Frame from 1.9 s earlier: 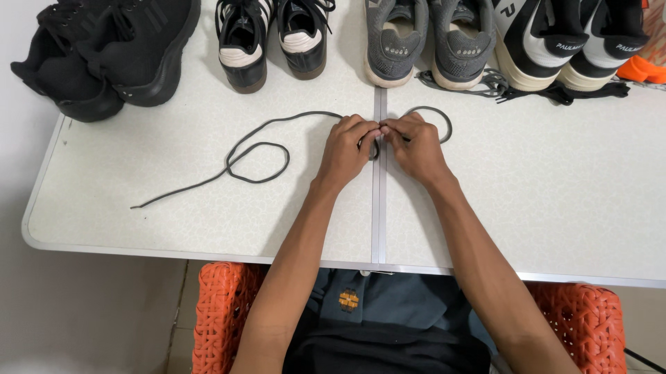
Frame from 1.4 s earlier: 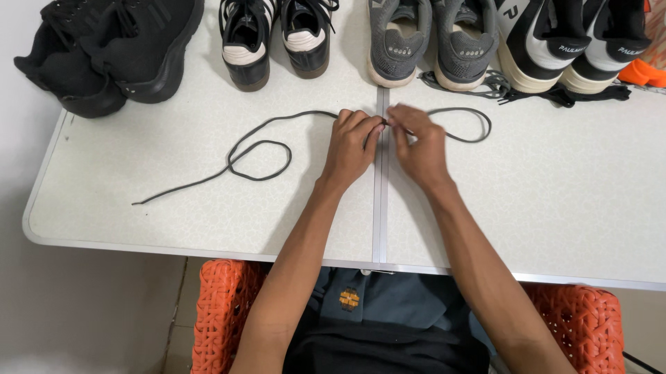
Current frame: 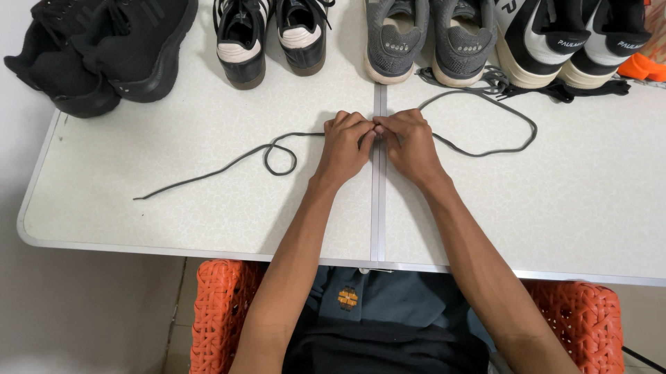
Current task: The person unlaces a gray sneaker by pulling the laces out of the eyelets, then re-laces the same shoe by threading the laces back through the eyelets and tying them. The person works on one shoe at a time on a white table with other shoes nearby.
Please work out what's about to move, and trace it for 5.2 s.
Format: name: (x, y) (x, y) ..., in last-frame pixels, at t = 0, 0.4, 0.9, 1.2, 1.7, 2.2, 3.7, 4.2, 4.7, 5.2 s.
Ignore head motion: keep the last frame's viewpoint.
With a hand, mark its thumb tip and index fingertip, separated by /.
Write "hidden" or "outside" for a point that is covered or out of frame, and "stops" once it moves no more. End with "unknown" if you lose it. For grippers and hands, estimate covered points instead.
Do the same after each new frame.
dark gray shoelace: (379, 126) (385, 121) (440, 134) (485, 151) (515, 129) (525, 129) (507, 106) (505, 106) (502, 107) (496, 109)
left hand: (376, 134)/(378, 129) (370, 128)/(371, 124) (377, 131)/(378, 126) (368, 125)/(369, 122) (361, 123)/(361, 121) (363, 124)/(364, 122) (368, 123)/(369, 120) (365, 112)/(361, 102) (369, 114)/(371, 103) (377, 121)/(378, 112)
right hand: (382, 130)/(376, 120) (402, 122)/(399, 118) (388, 132)/(382, 124) (430, 107)/(428, 99) (427, 108)/(425, 100) (433, 108)/(429, 100) (401, 122)/(397, 115) (390, 123)/(389, 118) (393, 116)/(396, 112) (383, 124)/(381, 117)

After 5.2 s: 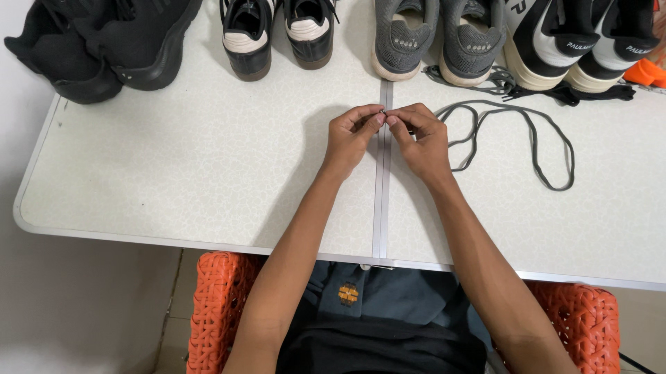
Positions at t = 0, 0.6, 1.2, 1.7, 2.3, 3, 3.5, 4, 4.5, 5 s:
dark gray shoelace: (505, 108) (503, 109) (502, 109) (505, 112) (477, 130) (462, 133) (418, 171) (393, 122) (354, 100) (337, 93)
left hand: (383, 118)/(384, 109) (381, 112)/(390, 109) (381, 113)/(390, 113) (359, 102)/(362, 103) (398, 135)/(402, 127) (393, 134)/(395, 131) (393, 140)/(395, 140) (396, 135)/(396, 132) (337, 102)/(336, 104) (318, 100)/(319, 102)
right hand: (389, 121)/(387, 113) (390, 119)/(386, 108) (387, 122)/(383, 110) (390, 128)/(389, 122) (399, 128)/(397, 121) (395, 126)/(394, 122) (398, 127)/(396, 125) (399, 126)/(398, 122) (408, 121)/(409, 119) (451, 85)/(447, 107)

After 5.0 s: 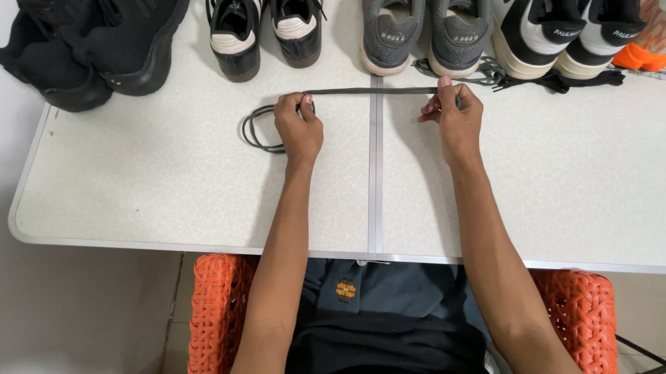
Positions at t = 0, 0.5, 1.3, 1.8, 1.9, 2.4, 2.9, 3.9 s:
dark gray shoelace: (328, 91) (335, 98) (335, 97) (331, 95) (332, 97) (386, 93) (392, 129) (368, 100)
left hand: (310, 99)/(310, 101) (322, 104)/(321, 107) (327, 100)/(327, 104) (330, 100)/(329, 102) (331, 102)/(330, 102) (345, 116)/(344, 117) (347, 113)/(350, 116) (271, 91)/(280, 90)
right hand: (442, 79)/(438, 102) (454, 78)/(455, 88) (390, 121)/(384, 109) (374, 128)/(374, 120) (382, 121)/(380, 117) (480, 75)/(466, 73) (458, 80)/(446, 82) (449, 86)/(446, 112)

